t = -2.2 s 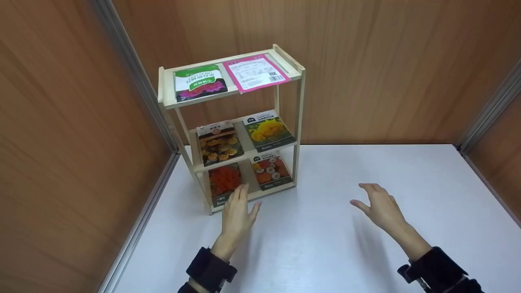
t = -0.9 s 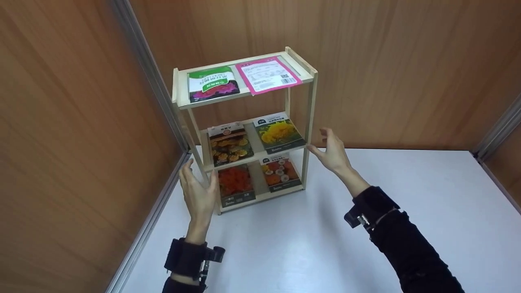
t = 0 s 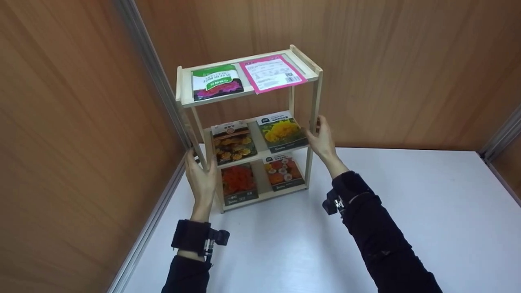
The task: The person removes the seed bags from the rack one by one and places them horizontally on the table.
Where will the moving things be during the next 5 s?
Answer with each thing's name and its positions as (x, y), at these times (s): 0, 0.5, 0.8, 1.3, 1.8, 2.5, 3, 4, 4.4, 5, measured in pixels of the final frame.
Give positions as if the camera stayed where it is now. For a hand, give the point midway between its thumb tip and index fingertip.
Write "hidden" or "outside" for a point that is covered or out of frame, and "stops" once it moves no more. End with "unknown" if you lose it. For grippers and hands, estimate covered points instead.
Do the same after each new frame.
left hand: (199, 153) (196, 151) (197, 151) (196, 150) (197, 151) (196, 152) (195, 152) (196, 153) (203, 168) (217, 172)
right hand: (304, 123) (305, 121) (306, 121) (306, 121) (307, 121) (307, 122) (307, 122) (310, 125) (309, 139) (278, 156)

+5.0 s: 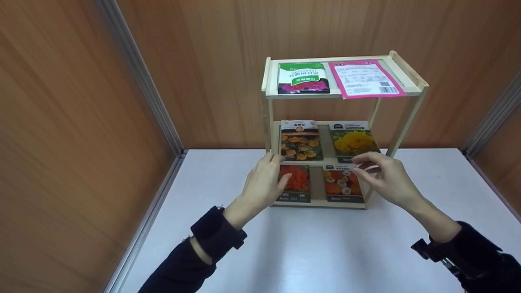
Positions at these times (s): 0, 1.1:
left hand: (283, 168) (291, 83)
right hand: (350, 168) (317, 77)

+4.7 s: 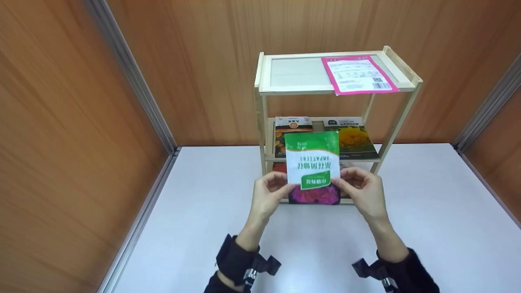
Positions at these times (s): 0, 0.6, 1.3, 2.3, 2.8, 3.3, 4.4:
green and white seed bag: (313, 168) (312, 201) (311, 219) (316, 245) (316, 232) (314, 216) (318, 233)
left hand: (288, 183) (291, 213) (289, 228) (293, 243) (287, 224) (296, 229) (290, 233)
right hand: (332, 178) (328, 207) (326, 225) (337, 223) (341, 220) (341, 215) (339, 223)

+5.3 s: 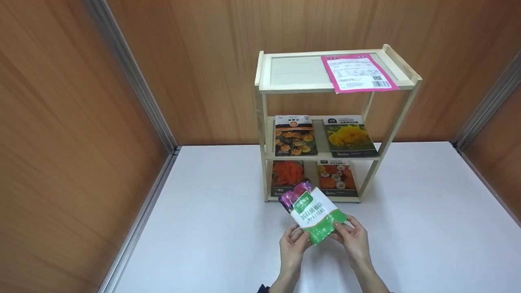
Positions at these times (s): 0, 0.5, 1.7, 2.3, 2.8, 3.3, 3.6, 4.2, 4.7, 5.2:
green and white seed bag: (312, 212) (312, 212) (292, 227) (257, 236) (239, 234) (230, 231) stops
left hand: (301, 227) (297, 227) (271, 236) (235, 245) (216, 241) (205, 240) (205, 238) (210, 236) (237, 228) (262, 211)
right hand: (333, 219) (327, 224) (307, 235) (269, 242) (252, 240) (243, 238) (242, 239) (241, 239) (257, 235) (289, 223)

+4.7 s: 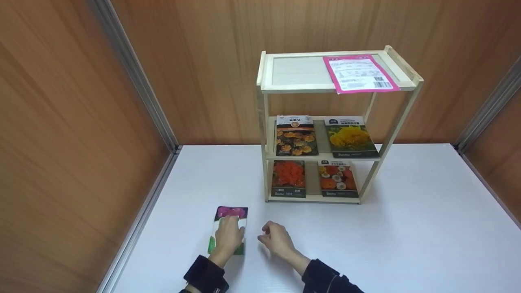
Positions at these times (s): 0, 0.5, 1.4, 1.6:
left hand: (237, 227) (262, 210) (295, 149) (308, 129)
right hand: (257, 235) (289, 223) (358, 156) (371, 124)

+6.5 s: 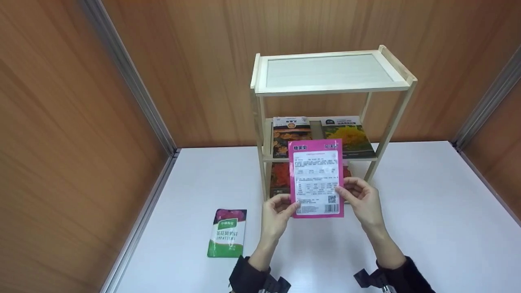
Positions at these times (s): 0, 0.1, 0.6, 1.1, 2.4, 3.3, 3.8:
pink flower seed bag: (316, 178) (315, 182) (314, 196) (313, 195) (321, 203) (319, 216) (317, 217)
left hand: (294, 201) (293, 205) (292, 215) (292, 212) (312, 229) (287, 215) (289, 225)
right hand: (335, 186) (334, 190) (333, 203) (331, 201) (324, 210) (327, 217) (328, 214)

